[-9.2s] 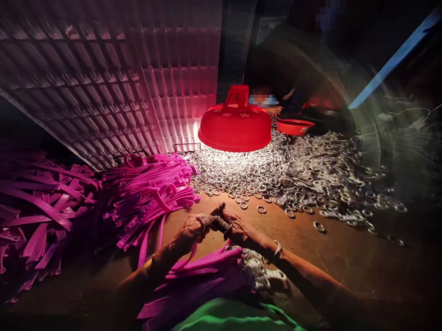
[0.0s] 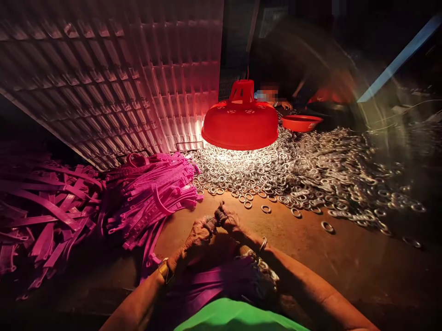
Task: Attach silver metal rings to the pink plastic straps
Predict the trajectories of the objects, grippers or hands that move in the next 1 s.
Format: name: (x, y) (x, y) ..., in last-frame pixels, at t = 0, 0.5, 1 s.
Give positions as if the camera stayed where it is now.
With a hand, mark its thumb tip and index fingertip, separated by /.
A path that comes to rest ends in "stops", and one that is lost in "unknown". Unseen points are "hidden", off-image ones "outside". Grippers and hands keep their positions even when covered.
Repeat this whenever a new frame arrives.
pink plastic strap: (197, 248) (194, 303) (208, 309)
silver metal ring: (218, 218) (230, 272) (232, 294)
left hand: (222, 219)/(223, 230) (239, 272)/(219, 290) (238, 295)/(229, 320)
right hand: (220, 217)/(222, 219) (237, 294)/(230, 281) (232, 318)/(233, 300)

